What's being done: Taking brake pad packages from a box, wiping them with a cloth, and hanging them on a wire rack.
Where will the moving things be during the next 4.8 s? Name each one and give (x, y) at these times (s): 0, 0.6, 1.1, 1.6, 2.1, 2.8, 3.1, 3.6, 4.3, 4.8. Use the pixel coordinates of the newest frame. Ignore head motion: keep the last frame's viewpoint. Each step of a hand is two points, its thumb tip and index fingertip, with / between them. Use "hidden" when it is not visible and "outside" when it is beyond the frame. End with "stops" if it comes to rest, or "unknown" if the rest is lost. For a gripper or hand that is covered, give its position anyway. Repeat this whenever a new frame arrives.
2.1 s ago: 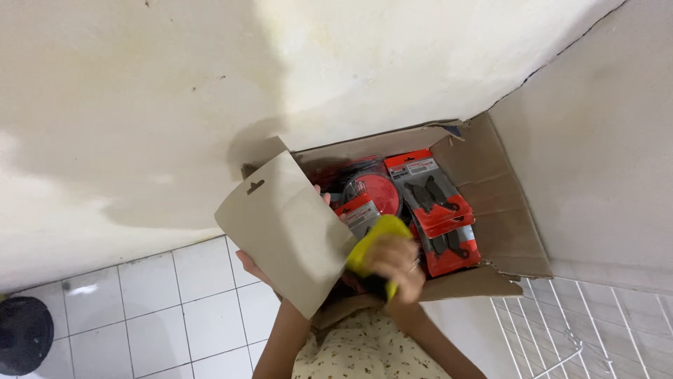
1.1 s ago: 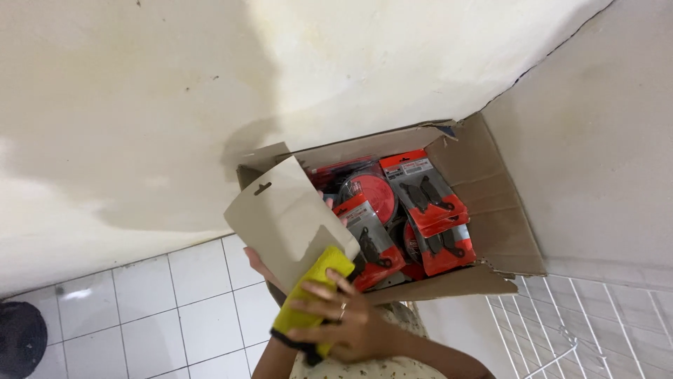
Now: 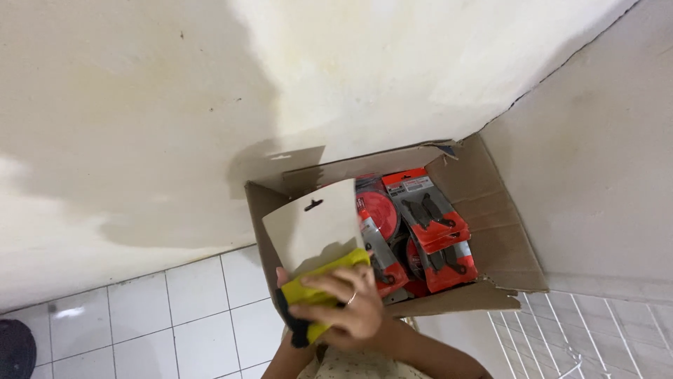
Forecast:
red and grey brake pad package: (316, 244) (323, 261) (337, 279) (340, 297) (332, 278) (322, 268) (319, 270) (337, 303) (338, 271) (321, 241)
yellow cloth with black trim: (321, 293) (338, 259) (355, 246) (352, 255) (366, 238) (393, 243) (390, 245) (370, 272) (396, 247) (341, 297)
left hand: (273, 273)/(321, 258) (286, 275)/(322, 251) (314, 281)/(342, 258) (341, 289)/(357, 263) (312, 277)/(332, 267) (283, 266)/(306, 253) (294, 277)/(311, 266) (337, 280)/(348, 250) (336, 278)/(343, 246) (296, 275)/(329, 252)
right hand: (307, 322)/(297, 311) (344, 277)/(322, 282) (349, 253)/(343, 239) (352, 254)/(344, 243) (375, 252)/(356, 233) (390, 226)/(395, 216) (387, 225)/(392, 217) (361, 256)/(363, 237) (387, 229)/(390, 223) (343, 269)/(347, 244)

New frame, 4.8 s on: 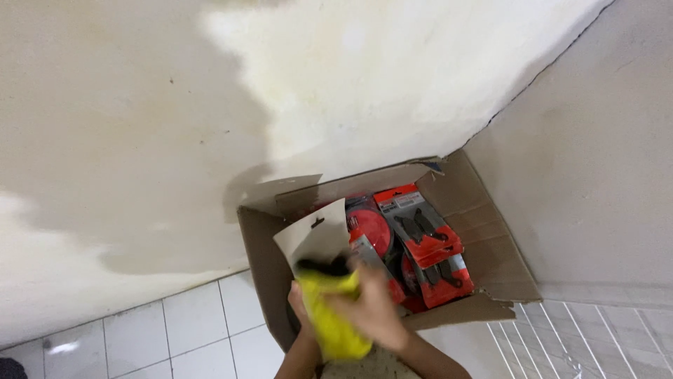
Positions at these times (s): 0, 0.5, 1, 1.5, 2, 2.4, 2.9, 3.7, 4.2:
red and grey brake pad package: (313, 255) (299, 278) (297, 269) (285, 269) (293, 268) (299, 272) (307, 269) (311, 258) (330, 260)
yellow cloth with black trim: (333, 308) (345, 307) (345, 313) (359, 282) (379, 288) (370, 291) (359, 296) (325, 316) (330, 327)
left hand: (290, 290)/(322, 265) (266, 286)/(303, 243) (261, 274)/(290, 232) (237, 291)/(274, 231) (241, 280)/(290, 226) (253, 280)/(298, 230) (269, 265)/(315, 237) (273, 262)/(327, 246) (300, 246)/(339, 238)
right hand: (334, 280)/(337, 255) (339, 304)/(341, 271) (339, 302)/(344, 280) (356, 270)/(364, 252) (377, 272)/(381, 253) (365, 277)/(371, 260) (358, 290)/(358, 263) (319, 334)/(307, 326) (315, 339)/(313, 318)

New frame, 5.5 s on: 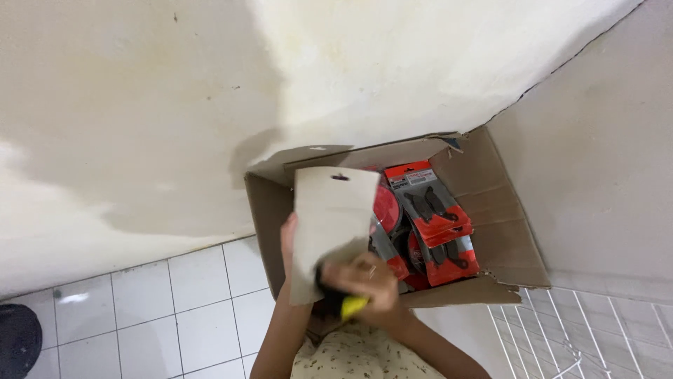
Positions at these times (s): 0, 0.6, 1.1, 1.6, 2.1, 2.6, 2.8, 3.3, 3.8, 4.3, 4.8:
red and grey brake pad package: (330, 232) (289, 228) (296, 242) (315, 236) (312, 260) (323, 262) (328, 267) (346, 262) (334, 274) (313, 245) (317, 229)
yellow cloth with black trim: (342, 295) (333, 327) (361, 269) (330, 299) (355, 255) (352, 259) (346, 265) (349, 281) (386, 244) (379, 272) (375, 298)
left hand: (289, 215)/(345, 197) (241, 258)/(276, 189) (265, 253)/(306, 202) (284, 289)/(310, 253) (315, 297)/(325, 261) (301, 280)/(329, 251) (296, 268)/(329, 239) (339, 284)/(355, 264) (324, 274)/(344, 219) (272, 245)/(304, 198) (325, 290)/(327, 233)
right hand: (326, 303)/(322, 292) (350, 290)/(343, 278) (345, 282)/(350, 250) (325, 298)/(327, 272) (343, 255)/(352, 236) (345, 242)/(346, 218) (326, 265)/(328, 242) (341, 266)/(336, 243) (386, 221)/(385, 216) (368, 261)/(373, 236) (364, 299)/(378, 291)

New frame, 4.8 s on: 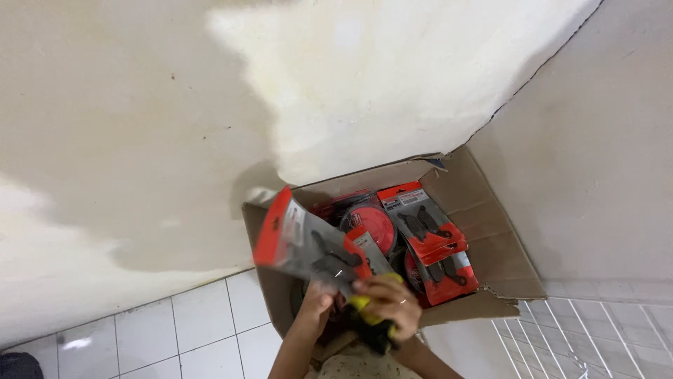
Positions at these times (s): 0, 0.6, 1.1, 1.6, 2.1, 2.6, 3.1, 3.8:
red and grey brake pad package: (313, 251) (306, 253) (304, 245) (319, 249) (322, 262) (321, 265) (338, 255) (309, 264)
yellow cloth with black trim: (373, 316) (370, 290) (352, 307) (338, 310) (343, 266) (356, 251) (335, 301) (359, 265)
left hand: (325, 311)/(324, 254) (296, 281)/(310, 255) (283, 266)/(304, 241) (281, 278)/(318, 252) (303, 281)/(327, 262) (298, 277)/(322, 258) (300, 273)/(335, 267) (291, 282)/(302, 260)
right hand: (363, 317)/(376, 307) (355, 291)/(363, 269) (346, 314)/(338, 288) (329, 317)/(324, 290) (333, 273)/(331, 245) (350, 255)/(345, 229) (328, 303)/(322, 278) (357, 270)/(352, 242)

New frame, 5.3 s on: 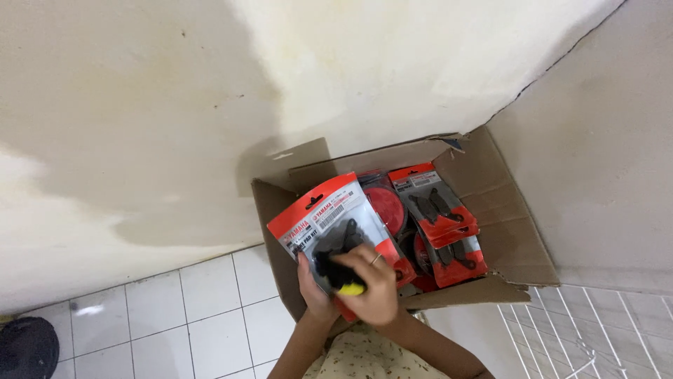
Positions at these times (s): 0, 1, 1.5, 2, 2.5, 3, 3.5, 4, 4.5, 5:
red and grey brake pad package: (334, 242) (312, 243) (317, 246) (321, 247) (308, 232) (329, 259) (329, 262) (351, 266) (333, 265) (333, 259)
yellow cloth with black trim: (342, 276) (360, 267) (359, 239) (363, 237) (341, 296) (351, 258) (343, 256) (343, 269) (365, 237) (369, 250)
left hand: (297, 252)/(327, 233) (288, 248)/(309, 229) (302, 252)/(321, 237) (300, 252)/(315, 239) (271, 250)/(289, 227) (291, 279)/(324, 252) (305, 276)/(330, 247) (327, 277)/(356, 257) (314, 267)/(337, 252) (310, 264)/(340, 248)
right hand: (332, 281)/(333, 258) (355, 271)/(355, 249) (352, 235)/(359, 215) (358, 237)/(359, 215) (329, 296)/(332, 279) (343, 256)/(347, 235) (334, 253)/(342, 238) (334, 243)/(342, 233) (358, 206)/(370, 198) (363, 218)/(375, 208)

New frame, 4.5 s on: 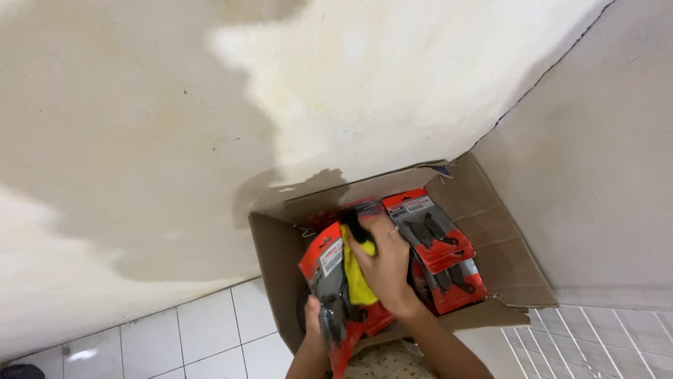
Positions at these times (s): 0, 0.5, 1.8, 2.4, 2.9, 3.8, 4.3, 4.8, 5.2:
red and grey brake pad package: (332, 295) (331, 289) (351, 303) (358, 316) (333, 291) (338, 300) (330, 286) (338, 291) (343, 281)
yellow cloth with black trim: (359, 263) (364, 276) (347, 277) (353, 266) (344, 286) (372, 271) (349, 296) (365, 286) (338, 298)
left hand: (313, 298)/(336, 282) (309, 295)/(338, 277) (315, 286)/(337, 276) (331, 286)/(362, 280) (295, 271)/(328, 263) (315, 291)/(343, 284) (291, 272)/(327, 258) (304, 276)/(334, 267) (308, 273)/(339, 264)
right hand: (352, 234)/(362, 226) (356, 245)/(367, 236) (358, 277)/(332, 277) (379, 271)/(353, 253) (368, 294)/(338, 282) (375, 268)/(370, 235) (357, 300)/(334, 277) (364, 282)/(350, 252) (328, 294)/(324, 273)

